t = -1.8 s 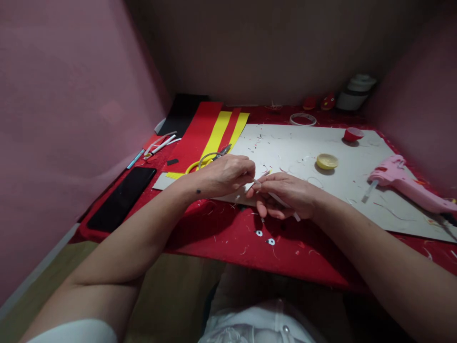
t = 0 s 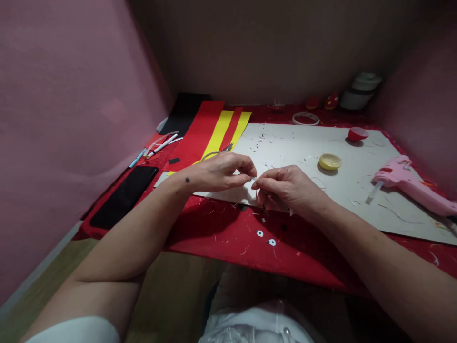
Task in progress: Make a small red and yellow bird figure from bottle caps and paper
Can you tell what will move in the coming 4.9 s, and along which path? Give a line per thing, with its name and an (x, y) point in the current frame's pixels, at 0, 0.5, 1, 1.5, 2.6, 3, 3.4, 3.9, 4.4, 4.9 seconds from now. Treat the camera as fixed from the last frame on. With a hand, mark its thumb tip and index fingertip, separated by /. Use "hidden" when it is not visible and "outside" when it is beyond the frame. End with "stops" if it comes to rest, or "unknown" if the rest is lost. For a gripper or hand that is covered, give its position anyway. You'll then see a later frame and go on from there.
red and yellow scissors: (226, 150) (226, 150) (212, 166) (209, 169) (210, 187) (227, 204) (232, 202) (233, 202) (224, 203) (220, 210)
white-backed paper strip: (274, 197) (278, 196) (283, 194) (289, 180) (291, 184) (289, 187) (286, 191) (286, 191) (289, 183) (286, 184)
thin tape roll: (212, 159) (212, 159) (212, 159) (232, 161) (227, 154) stops
left hand: (247, 176)/(251, 178) (208, 158)/(205, 160) (207, 167)/(209, 169) (205, 159)/(206, 156) (218, 206)/(205, 206) (234, 220)/(229, 219) (232, 218)/(232, 217) (235, 213)/(229, 216) (230, 223)/(230, 222) (229, 230)/(227, 226)
right hand: (255, 185)/(255, 191) (257, 183)/(255, 190) (258, 180)/(256, 186) (269, 165)/(265, 169) (270, 168)/(264, 172) (268, 171)/(262, 177) (263, 175)/(257, 180) (263, 175)/(267, 185) (271, 160)/(267, 161) (271, 159)/(265, 160)

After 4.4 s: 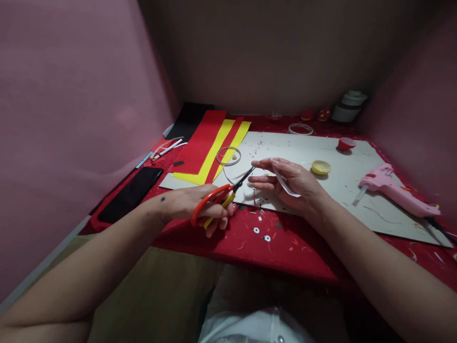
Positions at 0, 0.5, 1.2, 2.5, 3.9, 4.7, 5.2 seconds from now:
red and yellow scissors: (226, 195) (223, 199) (238, 152) (204, 141) (195, 162) stops
white-backed paper strip: (283, 184) (280, 184) (286, 181) (293, 175) (286, 185) (282, 183) (286, 189)
left hand: (230, 217)/(230, 217) (229, 222)/(227, 219) (236, 170)/(238, 163) (206, 153)/(202, 153) (268, 169)/(268, 174) (265, 160)/(267, 160) (269, 173)/(272, 178)
right hand: (267, 163)/(264, 164) (268, 162)/(262, 163) (275, 157)/(269, 158) (287, 154)/(281, 152) (271, 172)/(272, 178) (268, 170)/(267, 180) (265, 175)/(266, 182)

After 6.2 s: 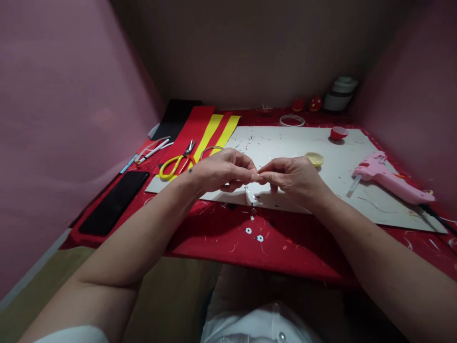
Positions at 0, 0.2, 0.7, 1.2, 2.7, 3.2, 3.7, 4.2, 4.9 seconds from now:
white-backed paper strip: (264, 178) (263, 176) (264, 169) (262, 169) (277, 177) (280, 178) (275, 189) stops
left hand: (259, 180)/(253, 182) (257, 178)/(253, 179) (259, 174)/(253, 175) (256, 175)/(248, 174) (262, 160)/(251, 165) (227, 220)/(206, 223) (258, 171)/(253, 175) (249, 166)/(250, 172) (253, 173)/(256, 180)
right hand: (255, 177)/(257, 179) (255, 174)/(257, 177) (258, 166)/(261, 169) (255, 168)/(261, 167) (262, 160)/(266, 161) (266, 158)/(263, 165) (258, 177)/(257, 181) stops

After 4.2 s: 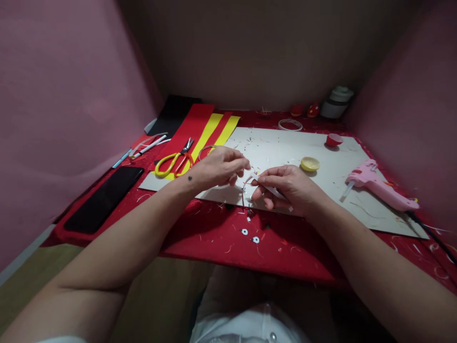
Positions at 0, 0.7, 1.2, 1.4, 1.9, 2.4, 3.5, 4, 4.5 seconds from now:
white-backed paper strip: (273, 191) (273, 191) (274, 191) (277, 188) (284, 179) (283, 179) (275, 191) (272, 195) (271, 199)
thin red and white paper strip: (243, 188) (243, 188) (243, 188) (243, 188) (255, 175) (248, 174) (249, 177) (250, 185) (250, 188)
left hand: (248, 167)/(249, 174) (252, 175)/(254, 182) (244, 169)/(247, 174) (256, 188)/(252, 194) (274, 207)/(262, 213) (244, 176)/(243, 179) (249, 178)/(246, 182) (248, 184)/(246, 190) (248, 186)/(245, 192)
right hand: (255, 179)/(255, 185) (255, 181)/(256, 185) (256, 180)/(257, 183) (260, 176)/(258, 181) (270, 165)/(268, 166) (270, 166)/(269, 167) (258, 178)/(260, 184) (256, 189)/(258, 195) (253, 192)/(252, 200)

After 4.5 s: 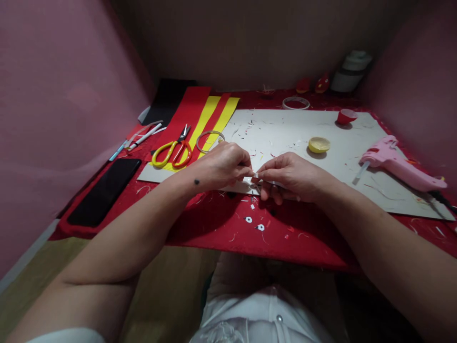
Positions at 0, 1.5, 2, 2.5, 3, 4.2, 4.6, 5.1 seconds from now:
red bottle cap: (347, 116) (347, 116) (347, 116) (347, 116) (347, 116) (347, 116) (346, 115) (330, 95)
white-backed paper strip: (275, 185) (262, 178) (269, 179) (277, 180) (284, 181) (262, 156) (261, 136) (254, 132)
thin red and white paper strip: (252, 174) (250, 174) (249, 170) (248, 171) (243, 162) hidden hidden hidden
left hand: (251, 172)/(247, 178) (248, 176)/(248, 181) (245, 171)/(244, 176) (244, 172)/(241, 178) (235, 160)/(230, 164) (263, 156)/(262, 161) (241, 136)/(241, 142) (242, 137)/(241, 146)
right hand: (255, 178)/(255, 186) (252, 179)/(258, 190) (255, 175)/(263, 184) (249, 170)/(261, 183) (259, 165)/(266, 179) (254, 166)/(257, 176) (341, 112)/(356, 94) (319, 102)/(326, 92)

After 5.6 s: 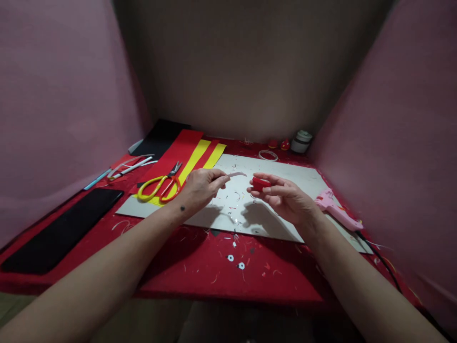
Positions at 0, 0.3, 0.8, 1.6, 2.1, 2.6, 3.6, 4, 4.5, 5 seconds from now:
red bottle cap: (261, 182) (255, 188) (251, 194) (251, 193) (251, 192) (252, 193) (258, 189) (260, 189) (256, 192) (253, 193)
white-backed paper strip: (237, 173) (235, 176) (238, 184) (240, 188) (240, 189) (241, 190) (222, 225) (238, 232) (259, 240) (246, 244)
left hand: (230, 178)/(230, 186) (233, 178)/(231, 185) (235, 187)/(232, 198) (240, 190)/(241, 198) (242, 191)/(242, 198) (243, 193)/(242, 201) (247, 197)/(247, 198) (249, 200)/(253, 202) (247, 198)/(242, 199) (249, 201)/(250, 195)
right hand: (262, 190)/(259, 176) (251, 199)/(253, 176) (247, 205)/(250, 184) (248, 206)/(250, 186) (250, 206)/(252, 185) (249, 205)/(253, 187) (254, 198)/(259, 184) (256, 197)/(261, 184) (253, 200)/(259, 187) (251, 202)/(255, 189)

